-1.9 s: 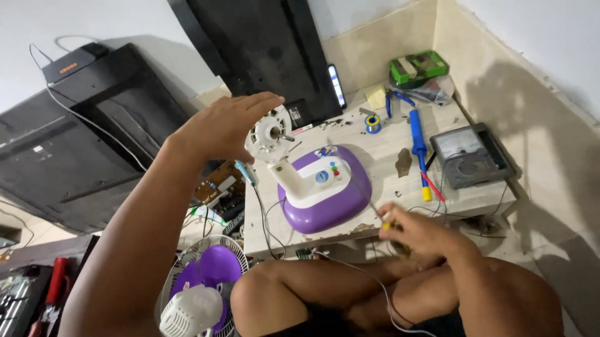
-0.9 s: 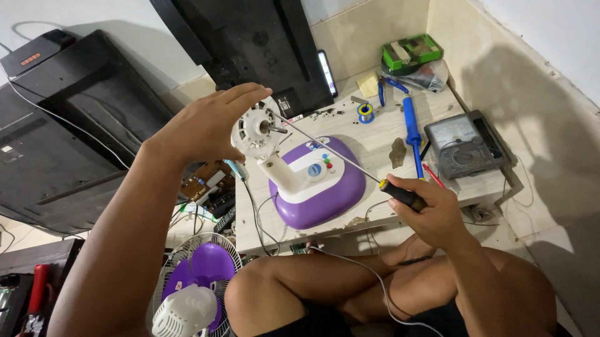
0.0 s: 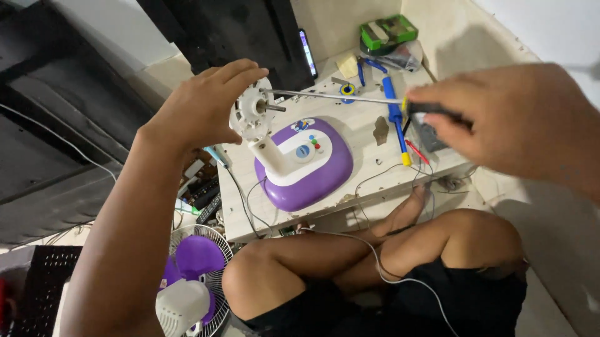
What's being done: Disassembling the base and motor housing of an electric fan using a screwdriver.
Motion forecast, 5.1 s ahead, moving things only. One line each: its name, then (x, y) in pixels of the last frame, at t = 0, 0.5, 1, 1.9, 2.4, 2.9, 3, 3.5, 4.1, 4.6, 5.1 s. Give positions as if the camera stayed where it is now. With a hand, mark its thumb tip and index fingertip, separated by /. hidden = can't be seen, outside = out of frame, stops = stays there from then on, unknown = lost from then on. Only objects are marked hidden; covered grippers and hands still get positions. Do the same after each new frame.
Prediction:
long screwdriver with black and yellow handle: (384, 102) (383, 106) (389, 100) (403, 111) (522, 192) (537, 228) (542, 234) (483, 201) (439, 148) (384, 127) (378, 123)
round white slotted motor cover: (254, 109) (250, 108) (252, 107) (253, 111) (259, 119) (259, 165) (259, 176) (196, 251) (211, 270) stops
fan body with purple base and metal motor: (268, 155) (268, 155) (268, 155) (268, 155) (268, 155) (268, 155) (268, 155) (268, 155) (268, 155) (268, 155) (260, 140)
left hand: (230, 142)/(262, 70) (227, 141)/(262, 71) (229, 142)/(260, 70) (242, 151)/(255, 79) (255, 190)/(253, 134) unknown
right hand: (443, 115)/(421, 93) (434, 129)/(412, 73) (414, 117)/(427, 72) (433, 124)/(428, 108) (517, 177)/(508, 162) (538, 202)/(521, 204) (551, 212)/(535, 210) (487, 205)/(485, 191) (436, 182)/(440, 155) (386, 153)/(388, 131) (383, 152)/(383, 132)

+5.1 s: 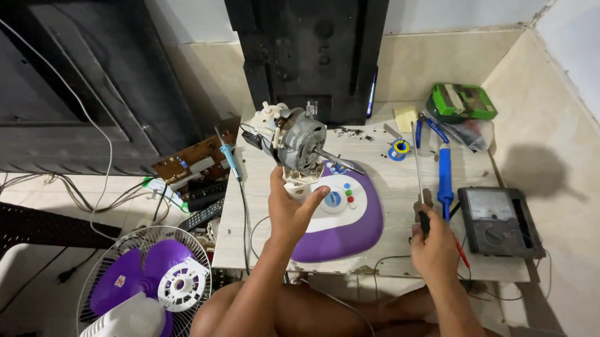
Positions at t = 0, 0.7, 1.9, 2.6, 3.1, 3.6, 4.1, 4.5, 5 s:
long screwdriver with black and yellow handle: (421, 197) (414, 203) (393, 220) stops
fan body with purple base and metal motor: (301, 183) (318, 181) (309, 185) (306, 184) (306, 185) (300, 187) (300, 186) (300, 189) (297, 183)
left hand: (326, 190)/(294, 165) (328, 195)/(303, 164) (318, 200)/(301, 164) (316, 201)/(299, 165) (318, 200)/(301, 165) (326, 208)/(278, 157) (306, 179)/(266, 142) (313, 175)/(270, 143) (309, 178)/(269, 143)
right hand: (418, 231)/(426, 210) (413, 227)/(421, 209) (376, 157)/(369, 182) (364, 173)/(373, 165) (358, 171)/(366, 167) (358, 179)/(368, 173) (350, 195)/(360, 192) (360, 191)/(367, 193) (360, 195)/(368, 198)

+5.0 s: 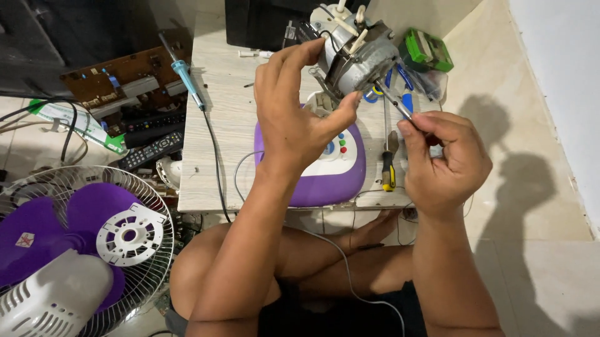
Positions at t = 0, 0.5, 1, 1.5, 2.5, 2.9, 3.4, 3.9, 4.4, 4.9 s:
fan body with purple base and metal motor: (326, 105) (326, 105) (333, 103) (337, 103) (338, 106) (338, 106) (319, 120) (324, 117) (318, 114) (326, 118)
left hand: (355, 98)/(323, 44) (351, 100)/(323, 42) (353, 98)/(329, 39) (353, 99)/(331, 40) (354, 99)/(329, 43) (355, 99)/(329, 44) (358, 105)/(321, 72) (301, 97)/(283, 93) (295, 90)/(285, 68) (316, 74)/(314, 46)
right hand: (404, 122)/(421, 123) (401, 124)/(419, 125) (401, 130)/(416, 126) (405, 128)/(421, 124) (408, 124)/(425, 120) (412, 119)/(422, 121) (422, 93)/(427, 80) (442, 66)/(429, 82) (426, 80)/(430, 61) (434, 74)/(424, 74)

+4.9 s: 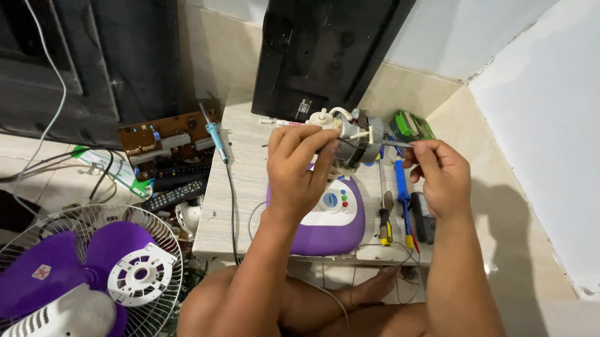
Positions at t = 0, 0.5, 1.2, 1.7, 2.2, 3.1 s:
fan body with purple base and metal motor: (337, 172) (352, 171) (400, 209) stops
left hand: (334, 141)/(334, 124) (340, 151)/(341, 150) (281, 160)/(286, 152) (256, 155)/(258, 149) (313, 152)/(308, 145) (339, 165)/(339, 159)
right hand: (421, 144)/(414, 144) (391, 226)/(393, 225) (448, 232)/(452, 228) (440, 226)/(441, 226) (416, 216)/(419, 216) (399, 149)/(400, 143)

